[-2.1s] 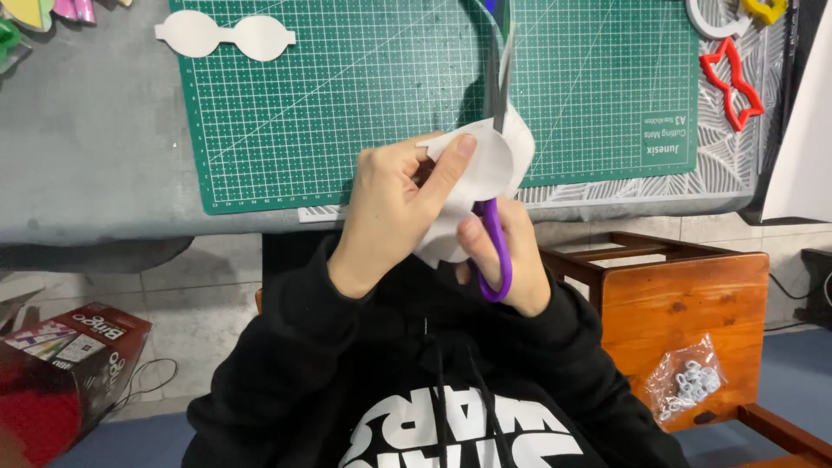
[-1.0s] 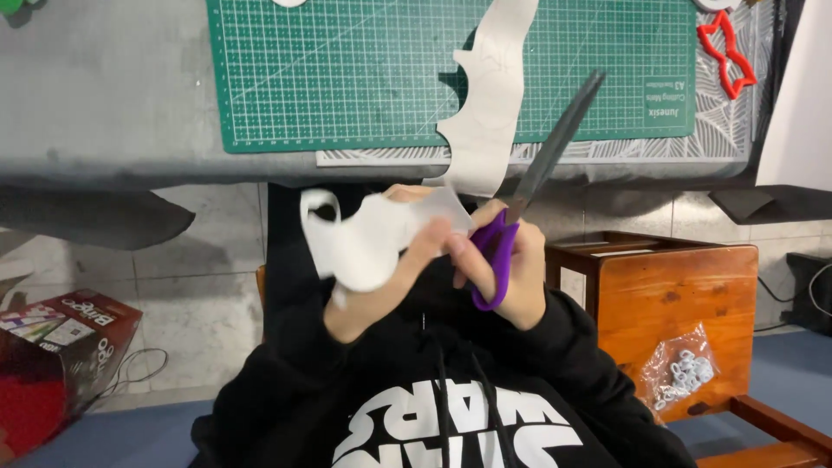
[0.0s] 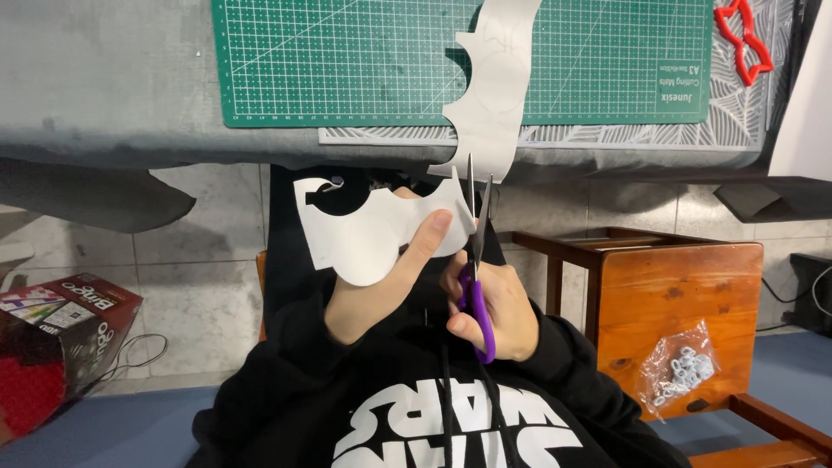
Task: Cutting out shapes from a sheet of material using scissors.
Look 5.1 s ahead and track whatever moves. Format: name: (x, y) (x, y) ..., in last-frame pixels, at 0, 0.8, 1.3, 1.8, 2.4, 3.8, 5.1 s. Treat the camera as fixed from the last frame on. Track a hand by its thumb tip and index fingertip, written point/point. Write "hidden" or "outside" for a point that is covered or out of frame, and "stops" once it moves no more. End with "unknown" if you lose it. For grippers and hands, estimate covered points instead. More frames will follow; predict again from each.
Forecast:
purple-handled scissors: (474, 257) (533, 222) (540, 202) (482, 287) (470, 255) (477, 258) (485, 248)
white piece with two round lobes: (387, 229) (410, 230) (444, 183) (429, 134) (446, 147) (449, 149) (408, 168)
left hand: (445, 217)/(445, 222) (455, 255)/(446, 250) (453, 247)/(451, 232) (435, 200)/(426, 199) (446, 215)/(445, 214) (454, 226)/(455, 209) (459, 208)/(454, 213)
right hand: (450, 325)/(463, 297) (480, 251)/(485, 252) (482, 225)/(487, 231) (470, 363)/(475, 316) (457, 334)/(459, 285) (454, 332)/(476, 297) (474, 320)/(454, 285)

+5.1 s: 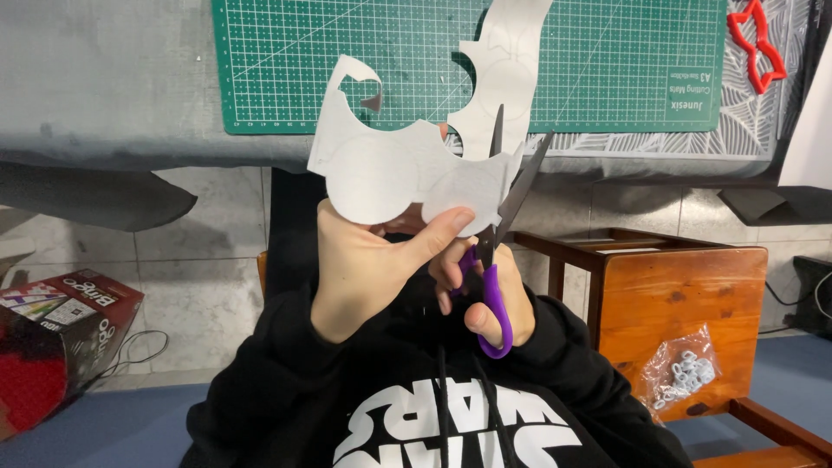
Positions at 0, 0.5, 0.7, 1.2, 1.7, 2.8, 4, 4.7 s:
white piece with two round lobes: (413, 169) (410, 167) (407, 168) (410, 171) (423, 166) (428, 162) (440, 162) (455, 166)
left hand: (465, 210)/(458, 215) (458, 218)/(446, 188) (462, 217)/(424, 116) (461, 227)/(434, 125) (464, 230)/(431, 117) (459, 235)/(447, 157) (457, 227)/(445, 162) (467, 219)/(450, 123)
right hand: (478, 322)/(458, 286) (476, 324)/(471, 296) (475, 322)/(468, 293) (482, 325)/(478, 296) (478, 326)/(480, 298) (485, 332)/(489, 301) (494, 336)/(501, 303) (495, 335)/(495, 296)

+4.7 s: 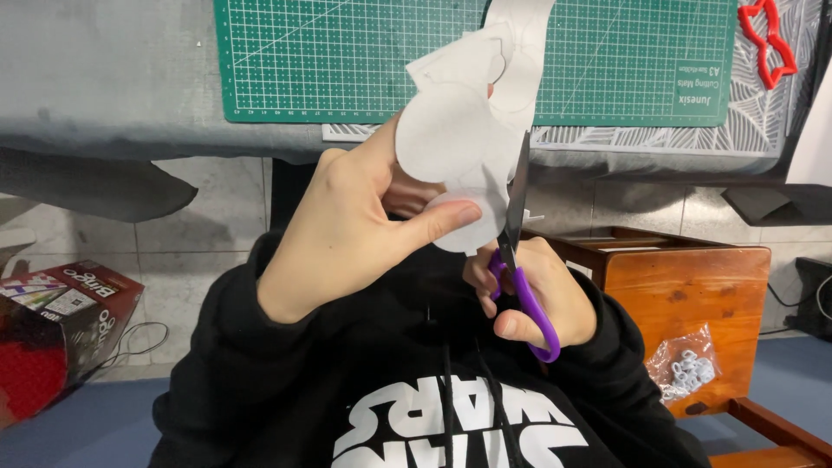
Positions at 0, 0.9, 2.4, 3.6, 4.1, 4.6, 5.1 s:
white piece with two round lobes: (462, 159) (475, 163) (487, 181) (518, 180) (520, 183) (520, 186) (518, 194)
left hand: (474, 213)/(458, 114) (475, 222)/(475, 110) (479, 237)/(496, 103) (483, 220)/(510, 91) (491, 211)/(518, 87) (491, 211)/(534, 87) (489, 222)/(536, 105)
right hand: (500, 332)/(499, 292) (508, 335)/(507, 295) (516, 343)/(526, 308) (496, 325)/(503, 288) (497, 326)/(514, 292) (503, 326)/(508, 288) (511, 335)/(524, 295)

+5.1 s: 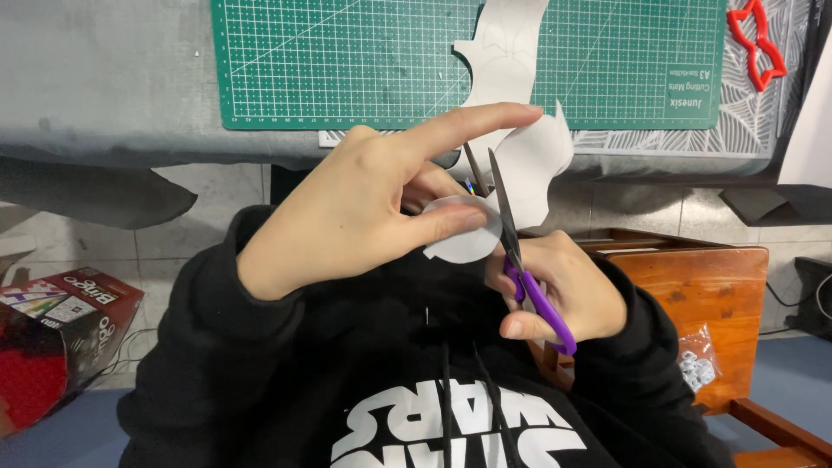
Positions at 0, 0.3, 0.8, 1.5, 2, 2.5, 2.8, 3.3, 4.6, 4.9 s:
purple-handled scissors: (516, 256) (517, 256) (519, 261) (515, 259) (506, 253) (501, 249) (500, 250) (498, 250) (503, 242) (505, 243)
left hand: (481, 223)/(526, 107) (479, 229)/(535, 118) (477, 235)/(534, 131) (478, 219)/(521, 132) (476, 208)/(478, 194) (489, 222)/(484, 212) (488, 222)/(484, 215) (490, 223)/(479, 218) (491, 193)/(479, 184) (492, 192)/(483, 185)
right hand: (505, 336)/(519, 296) (518, 336)/(522, 289) (519, 343)/(541, 296) (515, 336)/(534, 292) (484, 324)/(488, 292) (474, 324)/(455, 254) (473, 330)/(457, 279) (472, 321)/(464, 289) (470, 315)/(473, 287) (473, 316)/(475, 289)

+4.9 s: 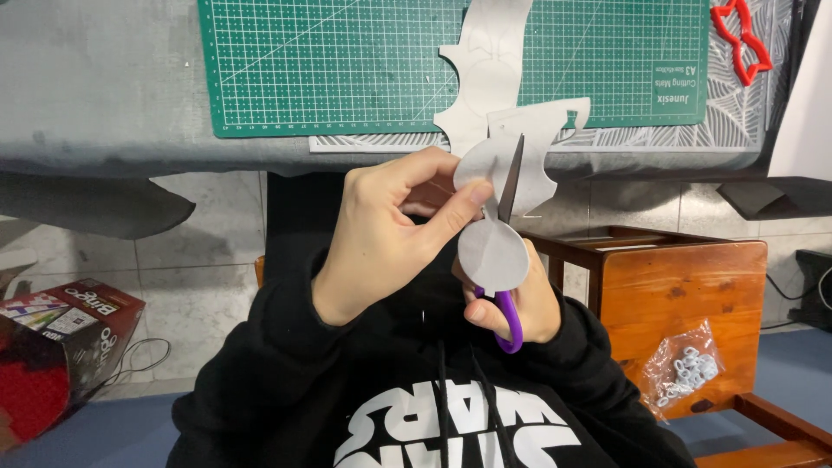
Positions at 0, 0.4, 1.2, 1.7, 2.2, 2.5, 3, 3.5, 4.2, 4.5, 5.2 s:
white piece with two round lobes: (497, 198) (499, 201) (507, 209) (505, 208) (503, 208) (503, 208) (499, 211) (500, 212) (493, 214) stops
left hand: (485, 191)/(476, 185) (489, 194)/(474, 187) (492, 210)/(478, 214) (492, 220)/(484, 226) (492, 227)/(467, 249) (489, 225)/(472, 245) (489, 219)/(469, 230) (496, 216)/(479, 235) (491, 218)/(473, 237) (489, 220)/(486, 224) (485, 220)/(483, 210)
right hand: (469, 315)/(472, 289) (502, 339)/(465, 285) (480, 324)/(453, 265) (493, 327)/(460, 248) (490, 330)/(458, 274) (495, 329)/(452, 262) (486, 332)/(465, 293) (499, 331)/(465, 275) (510, 334)/(464, 274) (507, 329)/(472, 284) (492, 327)/(487, 312)

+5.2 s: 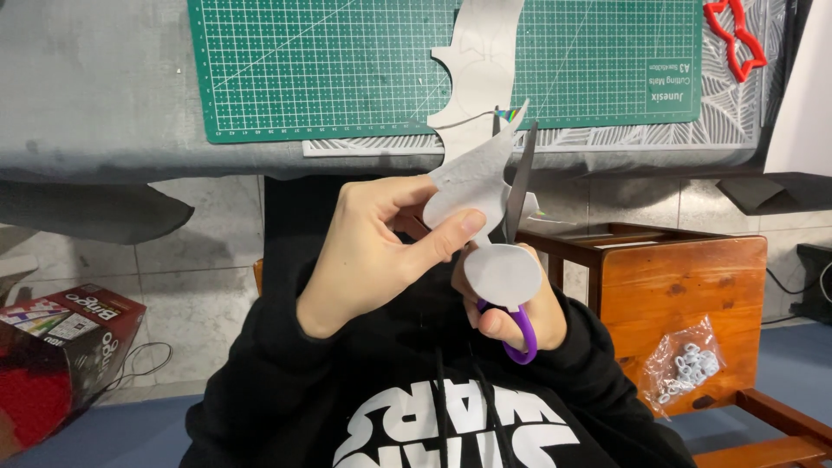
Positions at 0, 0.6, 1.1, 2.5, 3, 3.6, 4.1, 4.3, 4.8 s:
white piece with two round lobes: (480, 214) (475, 215) (471, 215) (470, 220) (467, 218) (460, 219) stops
left hand: (477, 219)/(475, 208) (473, 189)/(432, 217) (471, 190)/(430, 215) (479, 202)/(451, 215) (480, 204)/(455, 217) (477, 207)/(469, 203) (483, 216)/(480, 223) (480, 221)/(482, 226) (477, 219)/(473, 223)
right hand: (486, 325)/(483, 311) (491, 326)/(470, 300) (484, 325)/(479, 310) (496, 333)/(485, 298) (496, 330)/(481, 293) (491, 331)/(496, 296) (491, 330)/(464, 277) (496, 330)/(473, 281) (488, 329)/(498, 296)

